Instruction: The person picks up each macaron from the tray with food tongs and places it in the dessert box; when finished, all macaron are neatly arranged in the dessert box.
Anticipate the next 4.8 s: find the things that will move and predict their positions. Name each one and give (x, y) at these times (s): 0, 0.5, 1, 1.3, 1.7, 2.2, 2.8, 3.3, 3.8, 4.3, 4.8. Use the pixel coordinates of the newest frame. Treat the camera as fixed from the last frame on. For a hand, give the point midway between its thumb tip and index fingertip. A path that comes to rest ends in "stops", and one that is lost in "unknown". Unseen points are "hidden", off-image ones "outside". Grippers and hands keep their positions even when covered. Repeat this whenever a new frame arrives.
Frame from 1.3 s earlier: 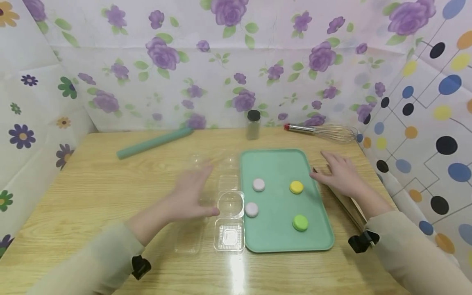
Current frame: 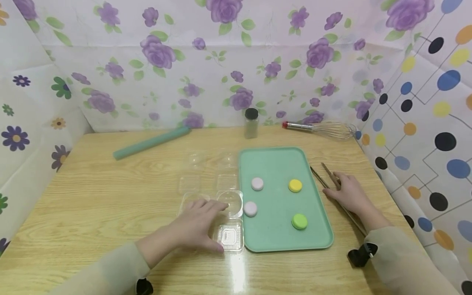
metal food tongs: (348, 202) (347, 199) (343, 193) (342, 197) (346, 207) (351, 212) (335, 207) (296, 212) (281, 216) stops
green macaron: (299, 221) (299, 221) (299, 221) (299, 221) (299, 221) (299, 221) (284, 216) (248, 226) (233, 232) (232, 234) (231, 237)
right hand: (324, 179) (324, 177) (316, 179) (307, 188) (309, 208) (313, 217) (298, 214) (264, 221) (249, 226) stops

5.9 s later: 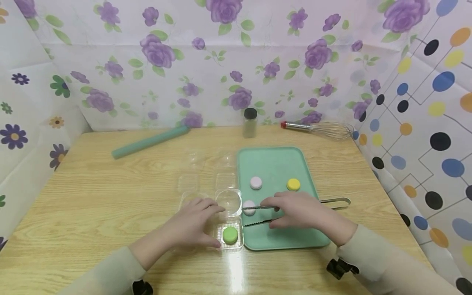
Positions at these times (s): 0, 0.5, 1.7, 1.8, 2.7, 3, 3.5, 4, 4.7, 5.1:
metal food tongs: (296, 210) (306, 206) (306, 200) (303, 197) (276, 173) (272, 172) (269, 170) (269, 170) (289, 169) (310, 172)
pale pink macaron: (249, 207) (249, 207) (255, 202) (252, 199) (230, 174) stops
left hand: (221, 225) (217, 201) (216, 173) stops
right hand: (262, 216) (270, 210) (270, 203) (267, 200) (244, 175) (241, 175) (240, 175) (240, 175) (256, 170) (274, 171)

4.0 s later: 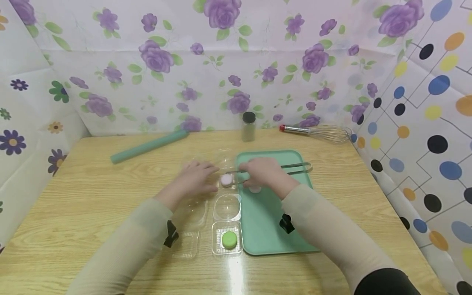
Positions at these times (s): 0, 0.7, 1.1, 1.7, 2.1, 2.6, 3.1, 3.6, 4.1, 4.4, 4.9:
metal food tongs: (268, 173) (288, 172) (309, 175) (337, 185) (343, 189) (334, 184) (290, 171) (260, 166) (240, 169) (233, 170) (231, 172)
yellow macaron: (292, 188) (292, 188) (292, 188) (292, 188) (292, 188) (283, 180) (244, 168) (215, 165) (197, 173) (191, 178) (190, 180)
right hand: (239, 178) (255, 174) (273, 174) (299, 184) (304, 189) (294, 182) (256, 171) (228, 168) (210, 173) (204, 177) (203, 180)

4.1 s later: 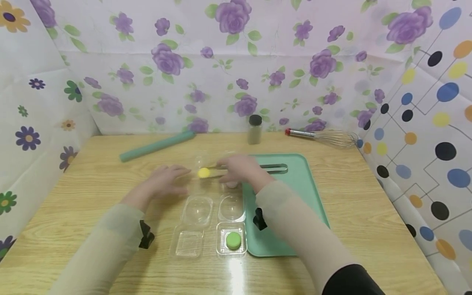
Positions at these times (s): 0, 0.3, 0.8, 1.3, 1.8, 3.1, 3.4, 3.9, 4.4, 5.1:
metal food tongs: (246, 170) (239, 172) (237, 174) (237, 176) (254, 173) (304, 186) (306, 187) (307, 188) (298, 185) (266, 198)
pale pink macaron: (260, 189) (260, 189) (260, 189) (260, 189) (260, 189) (260, 189) (259, 189) (259, 187) (249, 185) (217, 209)
yellow macaron: (204, 173) (198, 178) (197, 180) stops
left hand: (188, 179) (189, 179) (189, 179) (189, 179) (189, 179) (183, 215) (179, 229) (179, 236) (181, 239) (181, 240)
right hand: (216, 174) (210, 178) (210, 180) (210, 180) (225, 175) (272, 187) (274, 189) (274, 189) (264, 186) (236, 206)

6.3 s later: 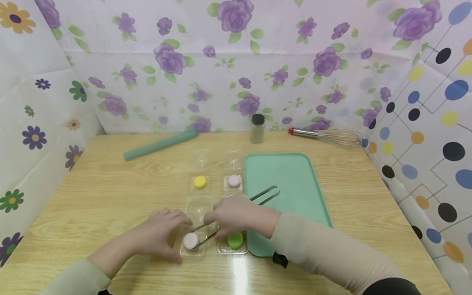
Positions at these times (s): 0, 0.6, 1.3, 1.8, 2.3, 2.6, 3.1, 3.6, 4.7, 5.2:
metal food tongs: (235, 215) (235, 215) (256, 208) (292, 200) (329, 195) (345, 192) (355, 199) (356, 205) stops
left hand: (186, 239) (186, 240) (186, 240) (187, 239) (193, 228) (198, 218) (206, 204) (213, 203) (221, 202) (222, 201)
right hand: (211, 230) (211, 231) (225, 218) (259, 201) (295, 186) (315, 179) (327, 178) (326, 181) (246, 202) (243, 201)

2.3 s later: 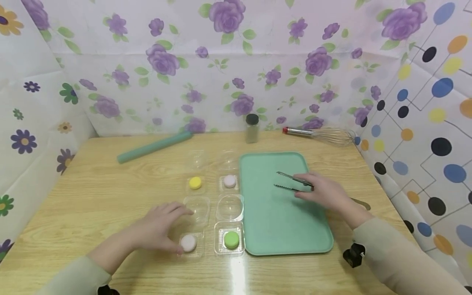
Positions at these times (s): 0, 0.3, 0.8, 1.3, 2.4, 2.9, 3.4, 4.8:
metal food tongs: (322, 193) (338, 189) (349, 196) (349, 201) stops
clear plastic dome lid: (230, 208) (230, 208) (230, 208) (230, 208) (230, 208) (230, 205) (230, 198) (229, 202)
left hand: (188, 230) (194, 219) (202, 204) (208, 203) (216, 203) (218, 202) (219, 196) (218, 200)
right hand: (290, 184) (309, 177) (321, 176) (320, 179) (242, 202) (238, 201) (236, 196) (232, 197)

